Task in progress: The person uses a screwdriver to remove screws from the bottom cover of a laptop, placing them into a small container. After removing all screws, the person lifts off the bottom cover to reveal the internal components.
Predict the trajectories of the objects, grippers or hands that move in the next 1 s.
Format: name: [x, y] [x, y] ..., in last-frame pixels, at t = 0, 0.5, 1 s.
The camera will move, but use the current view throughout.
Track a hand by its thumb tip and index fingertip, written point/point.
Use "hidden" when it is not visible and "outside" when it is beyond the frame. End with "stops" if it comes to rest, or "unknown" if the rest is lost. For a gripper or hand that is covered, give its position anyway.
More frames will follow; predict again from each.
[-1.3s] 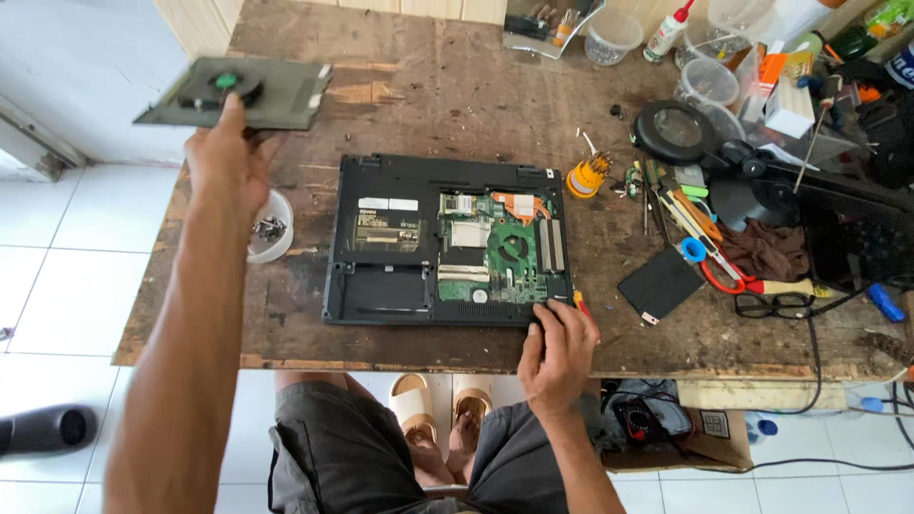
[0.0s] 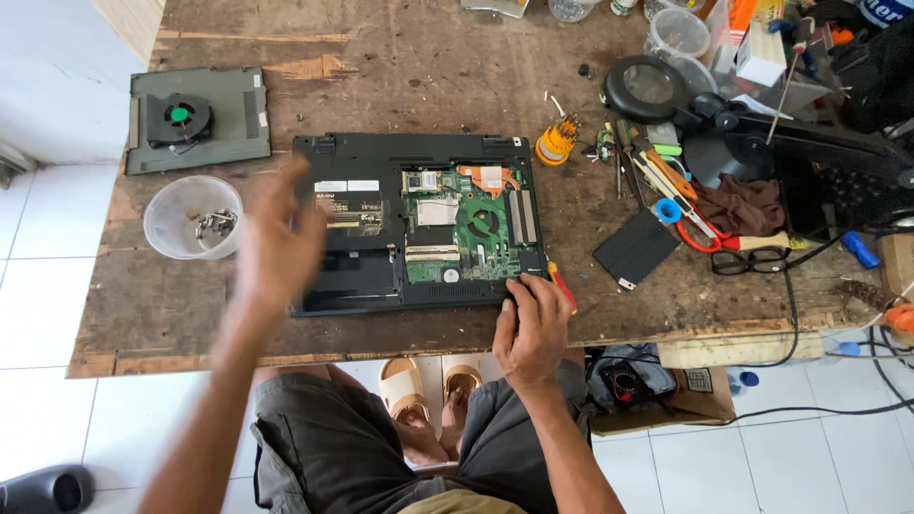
left hand: [316, 205]/[303, 163] [350, 253]/[299, 208] [343, 260]/[298, 215]
right hand: [508, 304]/[508, 286] [530, 302]/[544, 273] [495, 310]/[504, 274]

